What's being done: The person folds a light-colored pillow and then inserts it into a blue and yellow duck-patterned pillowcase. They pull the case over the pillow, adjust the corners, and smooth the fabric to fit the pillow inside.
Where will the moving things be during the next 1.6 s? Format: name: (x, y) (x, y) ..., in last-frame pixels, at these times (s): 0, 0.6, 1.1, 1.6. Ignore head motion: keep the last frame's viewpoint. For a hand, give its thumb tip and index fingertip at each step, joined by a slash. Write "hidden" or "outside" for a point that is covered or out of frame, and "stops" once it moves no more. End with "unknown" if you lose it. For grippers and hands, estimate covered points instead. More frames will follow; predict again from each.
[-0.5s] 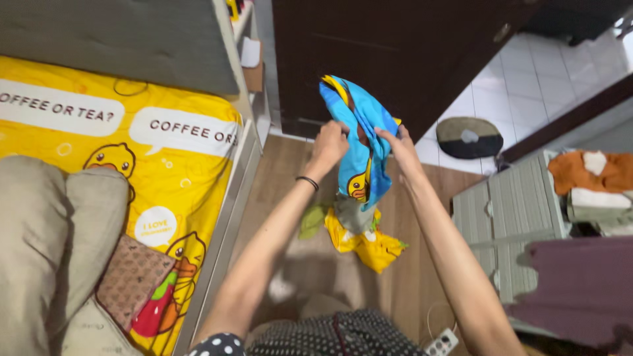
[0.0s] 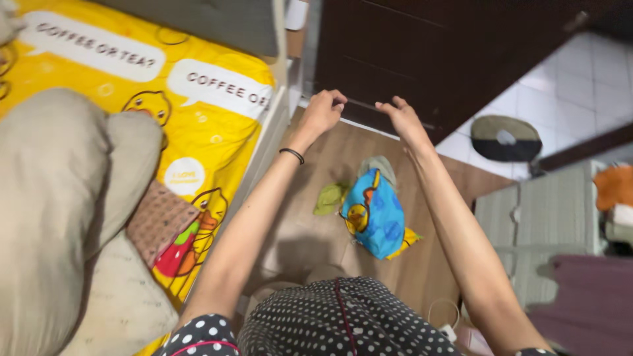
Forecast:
long light-grey bolster pillow: (44, 218) (44, 218) (81, 239) (75, 231)
left hand: (340, 104)/(342, 100) (66, 255)/(64, 248) (137, 328)/(141, 329) (110, 294)/(115, 278)
right hand: (379, 105)/(395, 97) (92, 210)/(87, 186) (71, 302)/outside outside/(14, 241)

